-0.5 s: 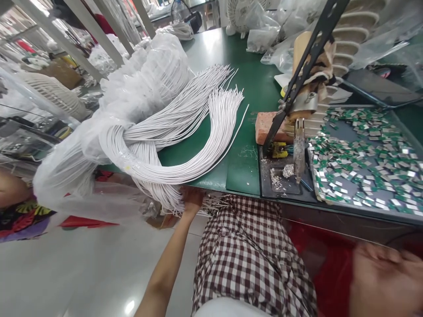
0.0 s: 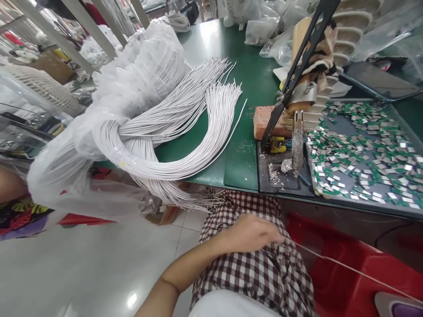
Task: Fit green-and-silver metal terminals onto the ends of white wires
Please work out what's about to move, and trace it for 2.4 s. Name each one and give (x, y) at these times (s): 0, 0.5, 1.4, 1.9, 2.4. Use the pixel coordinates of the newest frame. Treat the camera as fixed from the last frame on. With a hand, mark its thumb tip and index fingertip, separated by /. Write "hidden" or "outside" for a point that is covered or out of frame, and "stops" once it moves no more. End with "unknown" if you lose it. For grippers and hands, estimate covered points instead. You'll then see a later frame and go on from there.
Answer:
curved bundle of bare white wires: (165, 171) (165, 171) (165, 171) (165, 171) (178, 169)
thin silver solder wire: (327, 259) (280, 247) (296, 222) (333, 205) (389, 179)
left hand: (281, 239)/(282, 250) (271, 248)/(261, 252) (264, 219)/(272, 231) (210, 172)/(200, 153) (201, 165)/(195, 163)

